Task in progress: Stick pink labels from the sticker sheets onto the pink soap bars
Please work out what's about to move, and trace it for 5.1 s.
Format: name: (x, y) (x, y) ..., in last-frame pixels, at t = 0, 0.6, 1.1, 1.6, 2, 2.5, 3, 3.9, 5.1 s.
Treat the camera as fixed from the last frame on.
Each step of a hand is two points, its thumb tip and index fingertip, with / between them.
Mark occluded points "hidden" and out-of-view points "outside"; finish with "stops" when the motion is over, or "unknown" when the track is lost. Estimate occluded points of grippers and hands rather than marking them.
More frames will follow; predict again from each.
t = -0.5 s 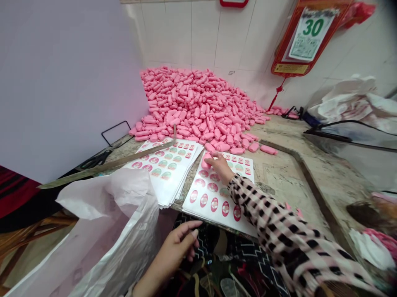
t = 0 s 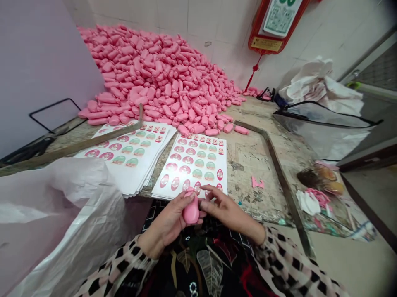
pink soap bar: (191, 210) (221, 189) (220, 190) (221, 189) (221, 190) (222, 190) (200, 181) (200, 183) (215, 187)
pink oval sticker: (220, 174) (220, 174) (220, 174) (220, 174) (220, 174) (224, 170) (212, 178) (201, 182) (214, 189)
left hand: (196, 195)/(198, 194) (222, 194)/(223, 186) (224, 198)/(225, 183) (225, 199)/(227, 182) (224, 200)/(228, 185) (224, 200)/(227, 184) (197, 160)/(210, 168) (198, 161)/(213, 169) (215, 172)/(221, 173)
right hand: (204, 204)/(200, 190) (230, 172)/(229, 173) (228, 173)/(227, 174) (227, 174)/(227, 177) (224, 173)/(228, 176) (227, 167)/(231, 170) (220, 177)/(223, 180) (208, 180)/(211, 185) (216, 178)/(218, 181)

